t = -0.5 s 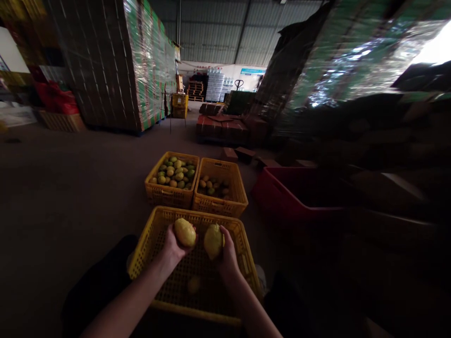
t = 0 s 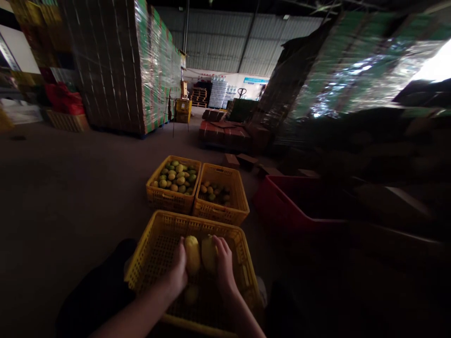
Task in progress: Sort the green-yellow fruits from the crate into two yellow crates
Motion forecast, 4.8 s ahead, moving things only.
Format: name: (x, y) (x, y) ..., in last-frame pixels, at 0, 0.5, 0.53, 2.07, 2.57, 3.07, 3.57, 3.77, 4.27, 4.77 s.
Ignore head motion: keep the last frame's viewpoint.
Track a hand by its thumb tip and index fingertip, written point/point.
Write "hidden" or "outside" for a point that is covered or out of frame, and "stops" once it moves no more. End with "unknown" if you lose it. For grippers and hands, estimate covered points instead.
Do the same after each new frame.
yellow lemon: (192, 254) (194, 244) (194, 243) (181, 246) (183, 259) (188, 252) (194, 244) (195, 243) (187, 235) (186, 229)
bumpy green-yellow lemon: (209, 253) (208, 256) (208, 256) (202, 248) (206, 248) (209, 248) (213, 248) (213, 248) (216, 241) (212, 237)
left hand: (185, 239)/(197, 238) (194, 225)/(196, 236) (194, 225)/(196, 235) (176, 238)/(187, 236) (182, 235)/(193, 237) unknown
right hand: (213, 237)/(213, 246) (214, 239)/(208, 246) (214, 239)/(207, 247) (203, 229)/(196, 235) unknown

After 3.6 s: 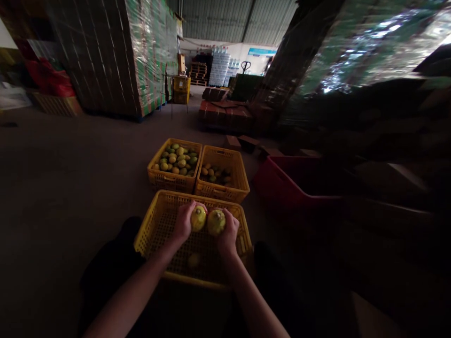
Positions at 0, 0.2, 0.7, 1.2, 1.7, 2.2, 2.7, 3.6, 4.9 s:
yellow lemon: (198, 219) (198, 218) (190, 211) (190, 206) (189, 226) (182, 210) (191, 206) (191, 202) (197, 196)
bumpy green-yellow lemon: (216, 222) (216, 222) (218, 216) (215, 212) (222, 227) (217, 210) (220, 214) (215, 211) (218, 205)
left hand: (196, 200)/(202, 213) (196, 201)/(204, 212) (187, 195)/(197, 198) (186, 194)/(195, 192) (187, 202)/(198, 206) (180, 201)/(188, 197) (185, 195)/(193, 188) (182, 197)/(190, 192) (202, 210)/(195, 188)
right hand: (223, 208)/(214, 213) (224, 209)/(215, 213) (225, 205)/(220, 206) (222, 201)/(212, 201) (227, 209)/(217, 213) (225, 204)/(219, 200) (232, 204)/(222, 196) (222, 205)/(217, 201) (214, 213)/(229, 197)

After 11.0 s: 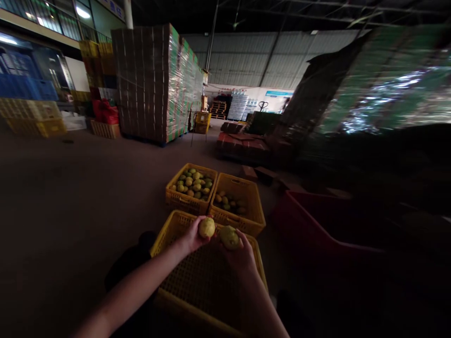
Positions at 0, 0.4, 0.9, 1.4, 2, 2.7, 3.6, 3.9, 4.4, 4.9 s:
yellow lemon: (206, 227) (206, 225) (203, 226) (204, 228) (203, 229) (203, 230) (196, 224) (199, 229) (200, 229) (199, 226)
left hand: (206, 218)/(213, 216) (205, 216)/(213, 219) (202, 216)/(210, 219) (202, 219)/(210, 221) (203, 220)/(210, 222) (203, 222)/(209, 224) (196, 209)/(203, 214) (203, 214)/(206, 221) (200, 214)/(207, 219) (196, 219)/(204, 217)

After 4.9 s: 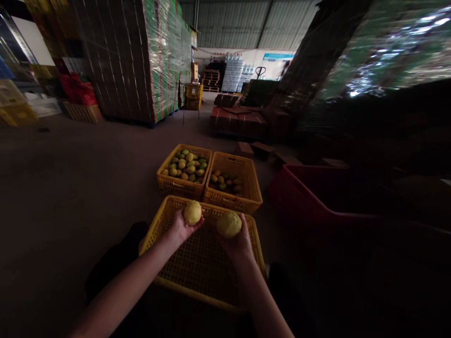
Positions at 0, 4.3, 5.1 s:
yellow lemon: (192, 213) (207, 202) (204, 211)
left hand: (189, 206)/(197, 204) (215, 213)/(204, 194) (199, 207)/(204, 206)

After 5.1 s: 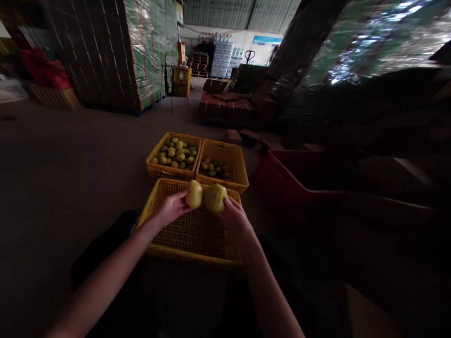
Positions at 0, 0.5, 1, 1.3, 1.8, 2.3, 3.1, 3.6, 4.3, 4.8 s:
yellow lemon: (194, 194) (184, 200) (187, 206) (189, 203) (191, 198) (191, 194) (187, 207) (187, 209) (185, 192) (181, 198)
round greenish lemon: (215, 198) (201, 202) (208, 215) (214, 215) (218, 202) (222, 206) (219, 210) (217, 206) (215, 199) (228, 201)
left hand: (189, 190)/(194, 189) (185, 191)/(189, 192) (185, 196)/(193, 196) (189, 192)/(199, 191) (186, 185)/(195, 185) (181, 183)/(189, 183) (186, 195)/(187, 194) (185, 196)/(187, 194) (178, 186)/(184, 185) (177, 186)/(178, 186)
right hand: (223, 198)/(220, 197) (210, 203)/(210, 200) (211, 199)/(206, 206) (215, 202)/(209, 202) (225, 194)/(217, 193) (226, 194)/(217, 197) (223, 199)/(219, 196) unknown

